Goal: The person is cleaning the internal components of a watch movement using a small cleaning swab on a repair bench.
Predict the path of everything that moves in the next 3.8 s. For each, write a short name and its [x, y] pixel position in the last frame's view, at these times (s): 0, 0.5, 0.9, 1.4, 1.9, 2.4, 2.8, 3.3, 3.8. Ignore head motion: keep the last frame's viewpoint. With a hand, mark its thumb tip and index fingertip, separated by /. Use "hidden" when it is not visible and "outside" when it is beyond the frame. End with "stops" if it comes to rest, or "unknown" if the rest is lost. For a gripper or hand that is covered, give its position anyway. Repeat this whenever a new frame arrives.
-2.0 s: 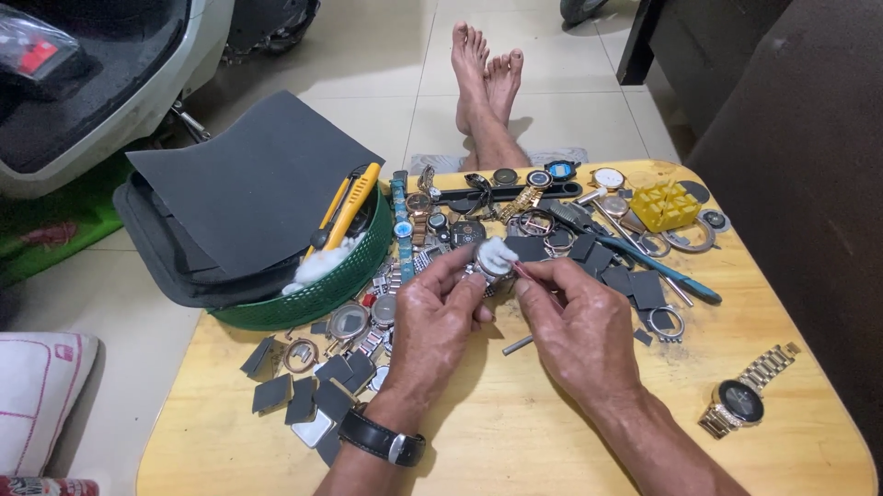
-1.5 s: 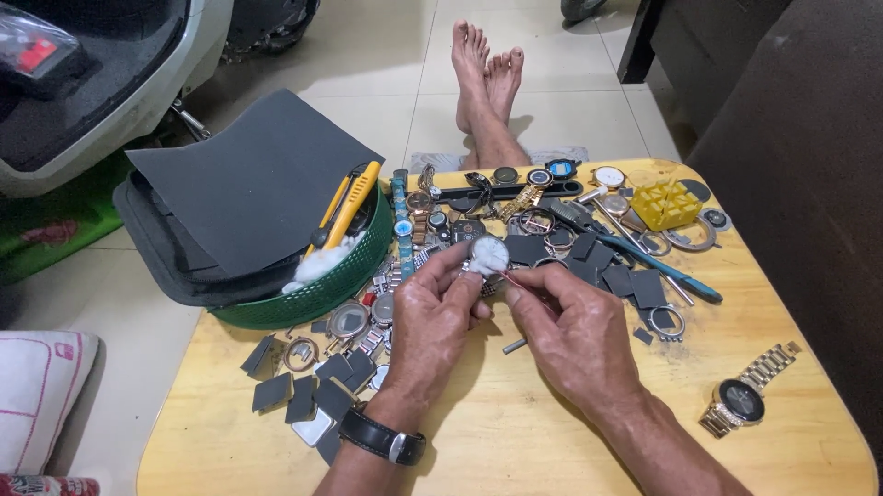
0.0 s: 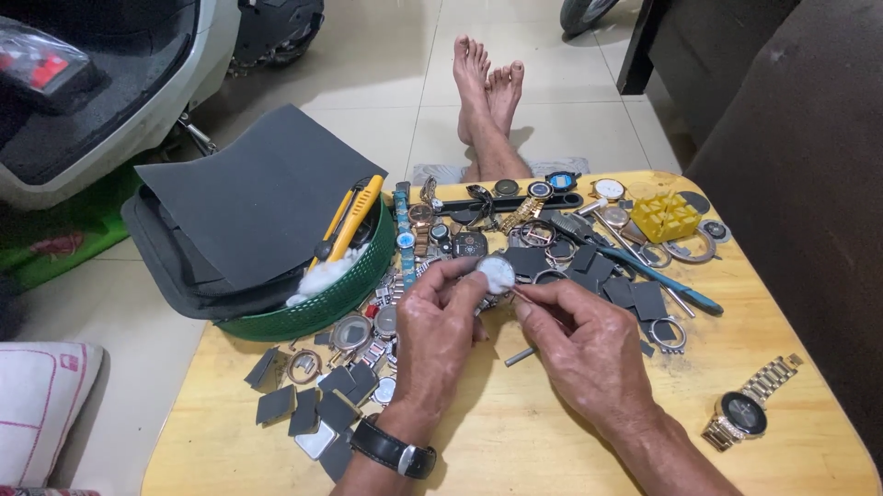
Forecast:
left hand: [486, 284]/[483, 267] [496, 301]/[493, 265] [488, 294]/[478, 257] [475, 288]/[473, 260] [479, 291]/[476, 261] [489, 294]/[487, 262] [472, 287]/[472, 260] [476, 289]/[474, 260] [489, 296]/[483, 263]

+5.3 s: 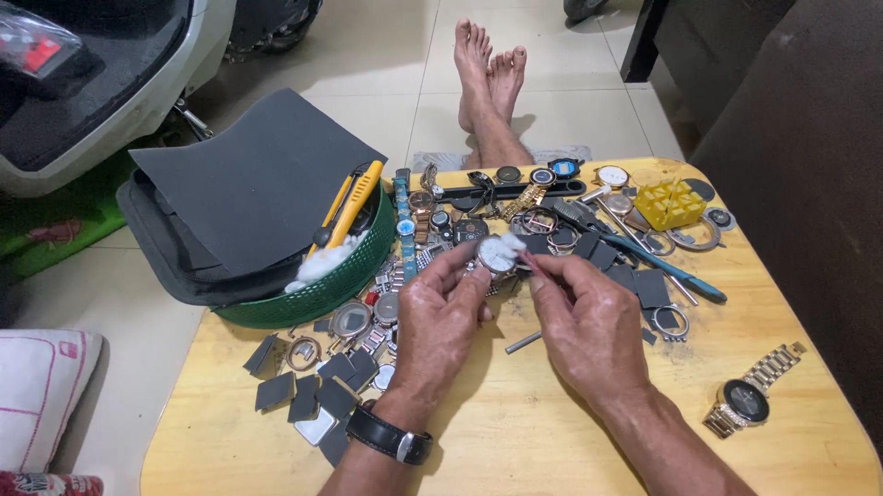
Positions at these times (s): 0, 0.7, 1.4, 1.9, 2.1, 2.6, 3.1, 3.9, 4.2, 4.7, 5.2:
pink tweezers: [537, 267] [519, 286] [526, 283] [534, 275] [538, 269] [535, 265] [533, 266] [537, 267] [522, 280] [520, 280] [534, 263]
white cotton wad: [509, 245] [488, 254] [496, 259] [503, 258] [512, 251] [509, 245] [505, 248] [512, 248] [495, 252] [494, 252] [508, 243]
left hand: [478, 274]/[475, 248] [483, 268]/[476, 249] [483, 267]/[480, 250] [495, 272]/[489, 252] [494, 282]/[484, 248] [490, 280]/[480, 247] [484, 275]/[482, 248] [488, 279]/[479, 244] stops
right hand: [541, 286]/[530, 263] [526, 307]/[517, 274] [537, 311]/[529, 279] [542, 305]/[535, 277] [548, 298]/[541, 271] [542, 291]/[540, 263] [542, 292]/[536, 266] [544, 292]/[541, 266] [530, 305]/[520, 272] [523, 302]/[518, 275] [539, 286]/[536, 258]

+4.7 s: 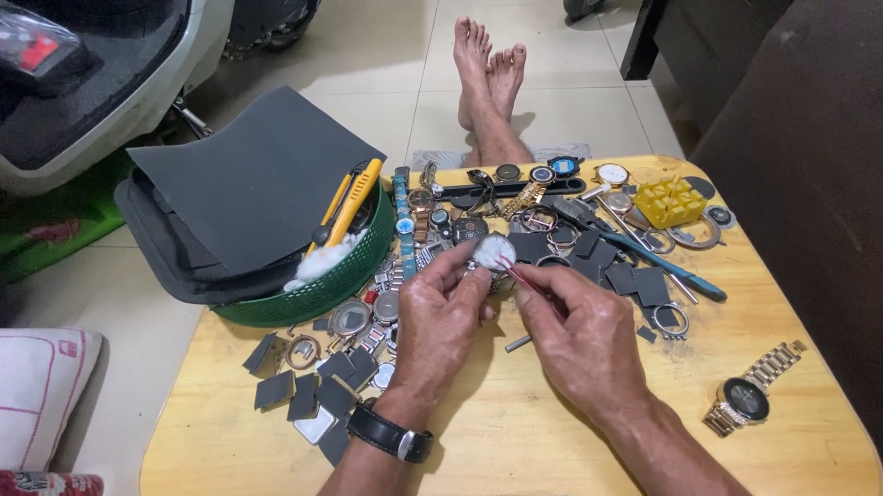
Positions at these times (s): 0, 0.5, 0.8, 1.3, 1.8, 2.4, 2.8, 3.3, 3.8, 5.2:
pink tweezers: [520, 278] [535, 262] [524, 277] [518, 269] [521, 274] [510, 265] [525, 268] [519, 269] [524, 255] [529, 256]
right hand: [523, 301]/[518, 273] [540, 284]/[536, 257] [531, 301]/[524, 272] [521, 294]/[515, 266] [526, 300]/[516, 268] [514, 287]/[505, 260] [529, 293]/[523, 264] [519, 289]/[513, 261] [532, 276]/[526, 251] [537, 281]/[531, 256]

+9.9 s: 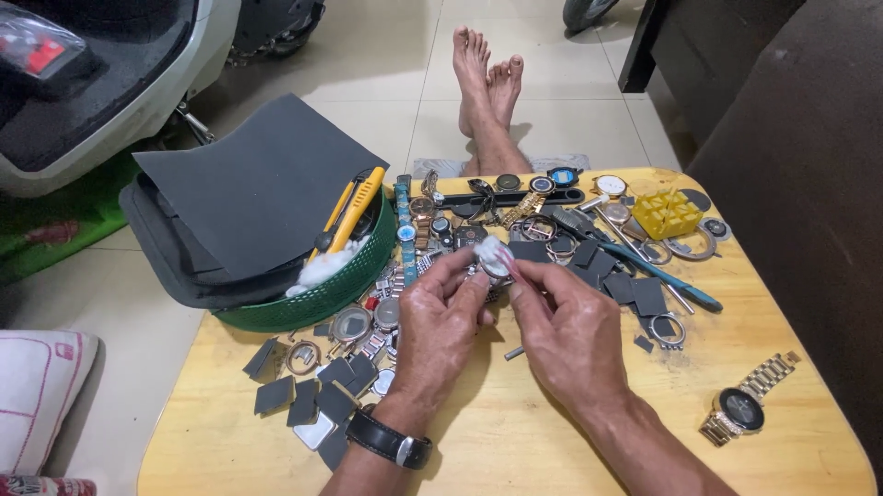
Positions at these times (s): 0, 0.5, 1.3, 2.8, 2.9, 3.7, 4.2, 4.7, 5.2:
pink tweezers: [513, 270] [527, 264] [515, 270] [511, 276] [518, 266] [527, 276] [524, 268] [532, 275] [522, 281]
white cotton wad: [491, 251] [503, 245] [489, 251] [489, 255] [495, 248] [500, 255] [501, 248] [509, 255] [496, 260]
small gray metal rod: [516, 353] [516, 353] [516, 353] [516, 353] [525, 354] [531, 364] stops
right hand: [518, 293]/[513, 265] [535, 285]/[529, 264] [521, 290]/[514, 266] [516, 300]/[511, 272] [518, 290]/[517, 265] [530, 301]/[528, 274] [530, 291]/[527, 268] [543, 301]/[536, 278] [523, 303]/[520, 276]

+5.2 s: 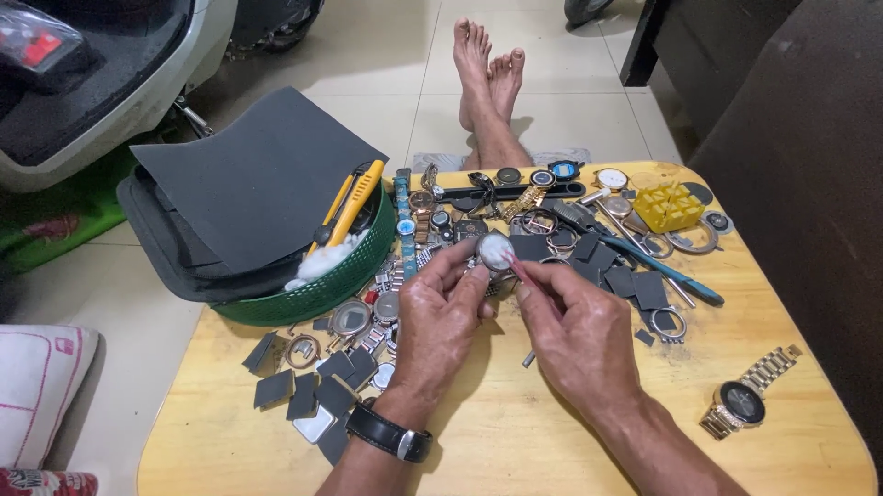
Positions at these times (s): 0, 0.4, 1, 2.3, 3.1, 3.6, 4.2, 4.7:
right hand: [524, 295]/[520, 268] [538, 289]/[532, 264] [532, 279]/[524, 253] [536, 292]/[534, 266] [532, 281]/[527, 258] [526, 285]/[518, 259] [522, 298]/[518, 271] [527, 298]/[523, 270]

